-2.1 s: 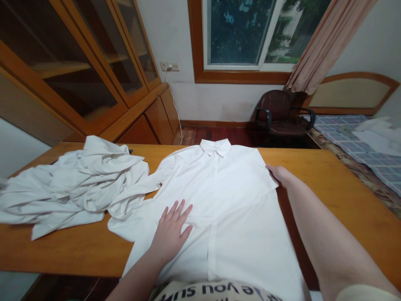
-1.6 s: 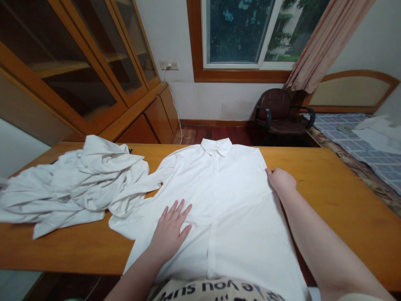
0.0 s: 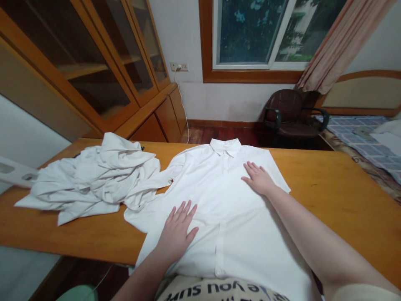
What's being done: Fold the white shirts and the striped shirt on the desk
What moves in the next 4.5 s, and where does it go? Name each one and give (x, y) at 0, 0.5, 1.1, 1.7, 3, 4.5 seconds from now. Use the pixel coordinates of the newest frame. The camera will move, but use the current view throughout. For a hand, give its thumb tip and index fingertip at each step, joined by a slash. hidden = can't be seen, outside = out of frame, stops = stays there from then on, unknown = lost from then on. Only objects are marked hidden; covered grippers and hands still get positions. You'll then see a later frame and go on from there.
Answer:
left hand: (195, 227)/(197, 207) (176, 216)/(174, 199) (130, 202)/(127, 200) (209, 212)/(221, 197) (184, 181)/(186, 168) (181, 191)/(181, 195)
right hand: (243, 178)/(245, 165) (251, 176)/(257, 165) (237, 192)/(239, 179) (237, 192)/(238, 180) (234, 207)/(244, 206) (252, 194)/(243, 185)

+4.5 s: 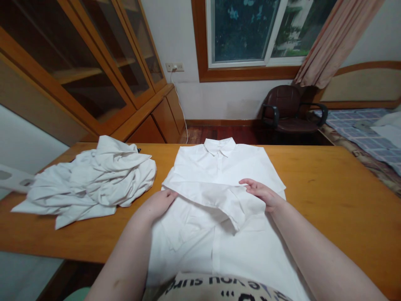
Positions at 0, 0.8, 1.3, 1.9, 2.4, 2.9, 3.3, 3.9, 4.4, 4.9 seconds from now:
left hand: (177, 191)/(177, 196) (194, 176)/(191, 169) unknown
right hand: (247, 192)/(239, 183) (265, 202)/(248, 191) (253, 201)/(252, 197) (245, 208)/(243, 205) (246, 215)/(243, 211) (245, 219)/(243, 216) (250, 230)/(245, 223) (253, 228)/(248, 226) (234, 202)/(229, 194) (234, 211)/(225, 191)

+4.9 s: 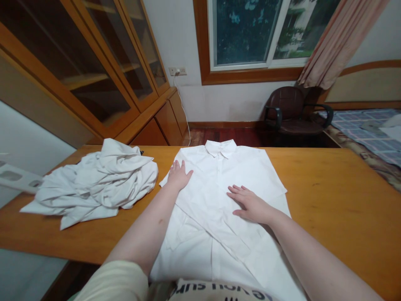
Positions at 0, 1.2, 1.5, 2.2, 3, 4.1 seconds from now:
left hand: (192, 170)/(182, 161) (180, 151)/(182, 147) (193, 163)/(192, 155) (185, 152)/(179, 146) (185, 190)/(182, 178) (189, 181)/(183, 169)

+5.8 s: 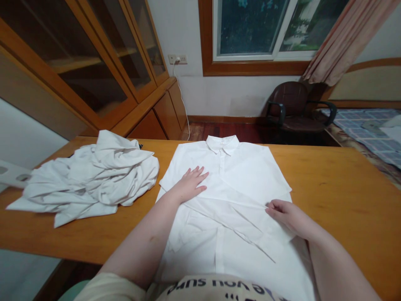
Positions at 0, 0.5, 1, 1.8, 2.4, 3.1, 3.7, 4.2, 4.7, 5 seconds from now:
left hand: (205, 187)/(209, 174) (203, 181)/(204, 168) (194, 174)/(192, 163) (199, 167)/(202, 162) (202, 167)/(201, 159) (166, 177)/(165, 178) (167, 176)/(163, 173) (203, 193)/(205, 178) (204, 193)/(206, 177) (202, 206)/(204, 177)
right hand: (265, 208)/(276, 216) (266, 212)/(276, 220) (275, 206)/(280, 215) (272, 214)/(282, 219) (276, 213)/(284, 219) (274, 212)/(282, 220) (274, 211)/(282, 218) (257, 250)/(245, 238) (267, 243)/(261, 246) (266, 247)/(264, 253)

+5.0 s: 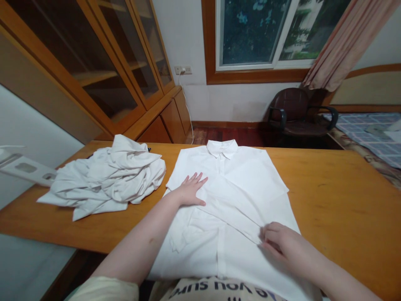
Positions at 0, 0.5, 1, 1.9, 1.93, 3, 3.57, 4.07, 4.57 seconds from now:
white collared button-up shirt: (222, 213) (222, 212) (222, 212) (226, 207) (226, 206) (227, 207) (227, 207) (227, 207) (227, 215)
left hand: (205, 205)/(208, 178) (227, 196)/(228, 180) (198, 167)/(193, 157) (195, 152)/(194, 151) (194, 151)/(193, 151) (190, 148)/(189, 146) (189, 142)/(189, 143) (178, 155)/(179, 152) (172, 174)/(175, 168)
right hand: (266, 242)/(263, 248) (229, 208)/(229, 186) (258, 199)/(264, 182) (262, 155)/(266, 156) (264, 154)/(266, 156) (269, 150)/(270, 151) (275, 148)/(276, 148) (295, 167)/(295, 164) (298, 185)/(297, 184)

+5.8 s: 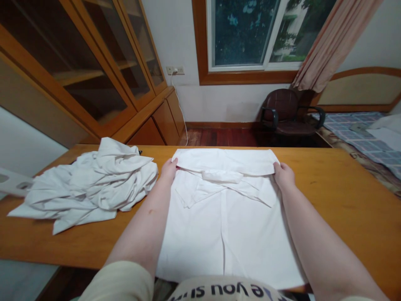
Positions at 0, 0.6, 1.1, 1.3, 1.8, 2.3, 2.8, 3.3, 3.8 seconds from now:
left hand: (178, 158)/(178, 158) (175, 167)/(174, 170) (170, 166)/(172, 171) (171, 168)/(171, 174) (186, 171)/(187, 161) (177, 167)/(170, 161) (175, 166)/(171, 161) (167, 165)/(171, 163) (171, 171)/(173, 168)
right hand: (275, 163)/(272, 167) (276, 167)/(278, 174) (281, 168)/(280, 175) (278, 171)/(280, 176) (276, 171)/(278, 177) (276, 171)/(278, 177) (276, 170)/(278, 177) (282, 167)/(282, 174) (277, 173)/(280, 178)

